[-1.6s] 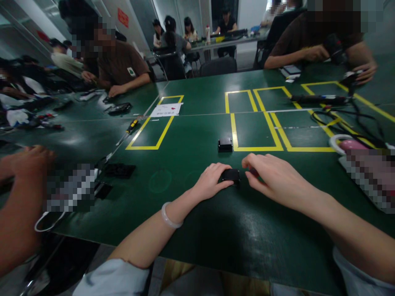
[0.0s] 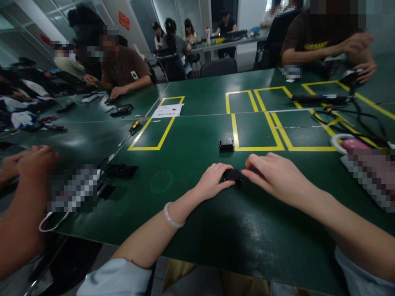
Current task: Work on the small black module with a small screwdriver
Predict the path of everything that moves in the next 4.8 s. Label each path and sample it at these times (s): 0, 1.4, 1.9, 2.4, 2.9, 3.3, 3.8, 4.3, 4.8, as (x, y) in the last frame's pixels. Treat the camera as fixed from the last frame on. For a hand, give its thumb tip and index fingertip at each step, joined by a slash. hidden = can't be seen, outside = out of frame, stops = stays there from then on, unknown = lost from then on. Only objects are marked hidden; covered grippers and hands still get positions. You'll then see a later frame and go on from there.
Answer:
right hand: (243, 172)/(250, 173) (242, 172)/(250, 172) (243, 168)/(249, 169) (247, 169)/(253, 169) (246, 169)/(253, 170) (250, 170)/(248, 167) (248, 170)/(248, 168) (250, 170)/(249, 169) (252, 169)/(251, 168)

